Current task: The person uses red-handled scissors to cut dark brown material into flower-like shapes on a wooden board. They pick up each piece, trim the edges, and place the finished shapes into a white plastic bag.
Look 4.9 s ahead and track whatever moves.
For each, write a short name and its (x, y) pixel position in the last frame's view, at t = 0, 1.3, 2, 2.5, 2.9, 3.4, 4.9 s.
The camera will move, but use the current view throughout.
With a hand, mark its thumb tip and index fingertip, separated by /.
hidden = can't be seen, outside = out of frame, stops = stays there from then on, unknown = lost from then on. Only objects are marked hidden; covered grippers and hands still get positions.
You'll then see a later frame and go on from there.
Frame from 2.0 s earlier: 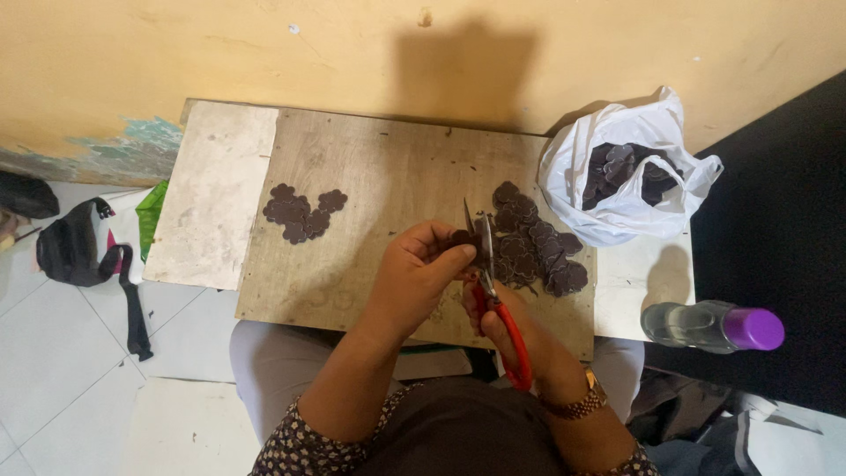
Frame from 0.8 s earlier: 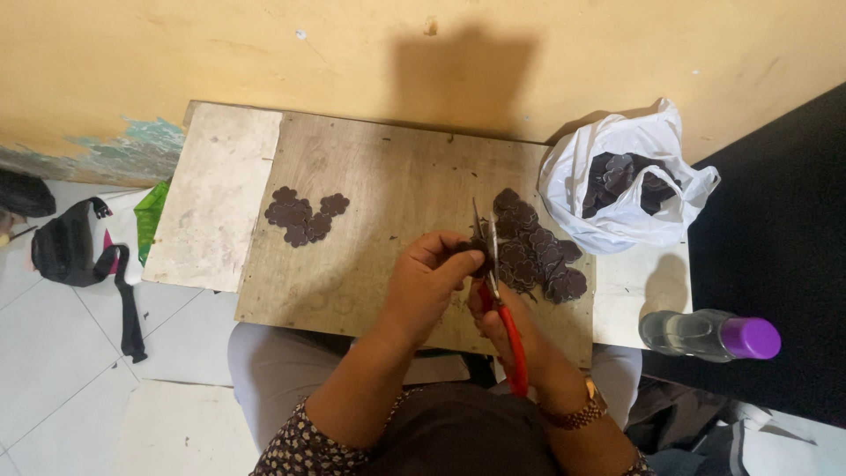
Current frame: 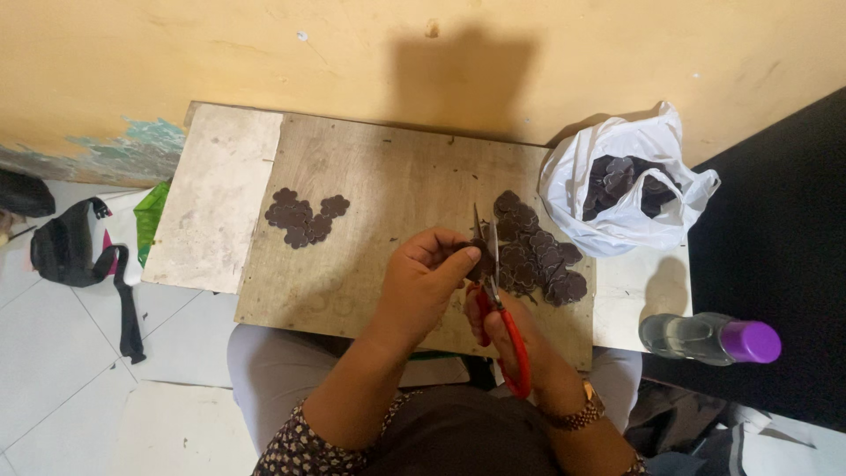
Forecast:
red-handled scissors: (493, 296) (492, 294) (533, 287) (542, 278) (540, 286) (529, 298) (575, 312)
dark brown flower-shaped piece: (472, 259) (472, 256) (431, 232) (337, 263) hidden hidden hidden
left hand: (471, 252)/(474, 250) (465, 248)/(468, 244) (403, 229)/(422, 211) (354, 242)/(346, 239) (363, 205)/(280, 182) (355, 198)/(280, 173) (492, 247)/(481, 224)
right hand: (494, 312)/(467, 315) (485, 303)/(471, 315) (518, 284)/(513, 305) (521, 276)/(522, 297) (518, 282)/(515, 304) (503, 295)/(501, 319) (550, 302)/(542, 313)

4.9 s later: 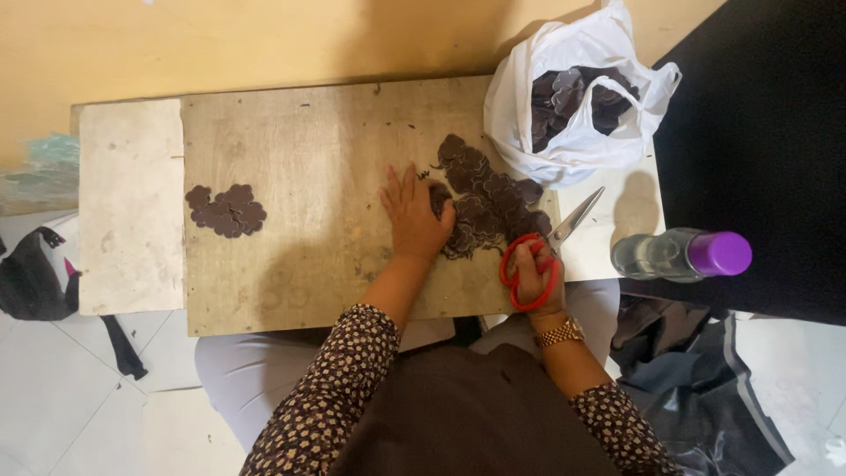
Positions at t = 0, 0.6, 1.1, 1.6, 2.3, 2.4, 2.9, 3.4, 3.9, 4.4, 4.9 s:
red-handled scissors: (549, 247) (545, 249) (540, 249) (535, 224) (526, 204) (513, 217) (453, 279) stops
dark brown flower-shaped piece: hidden hidden (467, 214) (456, 244) (431, 213) (422, 211) (409, 206) (399, 215) (404, 214) stops
left hand: (452, 197)/(436, 174) (456, 240)/(439, 207) (464, 227)/(462, 213) (435, 235)/(437, 242) (418, 219)/(419, 207) (411, 218)/(411, 204) (404, 218)/(399, 211) (405, 222)/(414, 203) (409, 229)/(407, 210) (416, 230)/(413, 214) (415, 225)/(413, 214)
right hand: (521, 242)/(516, 254) (514, 242)/(513, 254) (511, 246)/(509, 257) (501, 229)/(489, 239) (462, 230)/(478, 232) (463, 241)/(472, 250) (420, 312)/(423, 298) (431, 307)/(436, 283) (436, 314)/(430, 288) (434, 318)/(431, 285) (436, 299)/(431, 279)

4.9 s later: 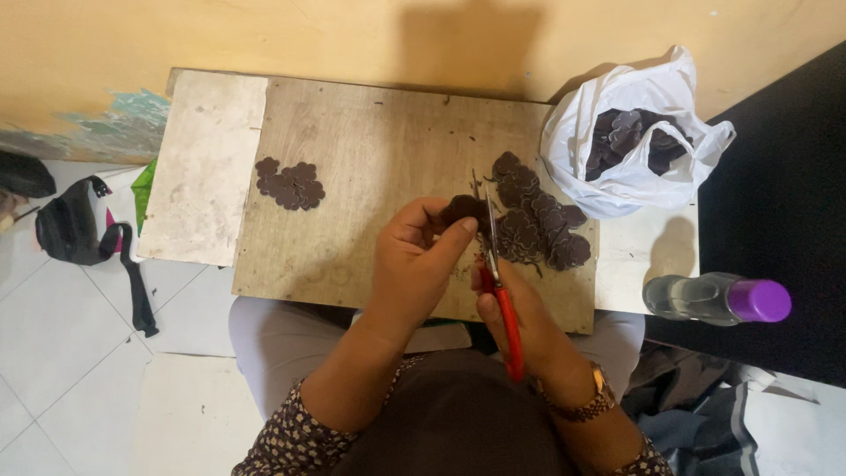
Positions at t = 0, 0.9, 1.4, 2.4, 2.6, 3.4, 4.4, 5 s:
dark brown flower-shaped piece: (465, 214) (476, 213) (483, 214) (464, 208) (463, 210) (466, 210) (452, 213) (458, 219)
left hand: (472, 223)/(471, 213) (480, 223)/(471, 225) (485, 223)/(481, 223) (466, 216)/(462, 215) (464, 216)/(461, 216) (469, 222)/(461, 215) (455, 231)/(438, 193) (463, 235)/(443, 191)
right hand: (478, 296)/(472, 279) (482, 298)/(466, 278) (489, 289)/(460, 281) (486, 286)/(472, 298) (486, 287)/(473, 301) (482, 293)/(466, 298) (483, 306)/(474, 309) (483, 309)/(468, 304)

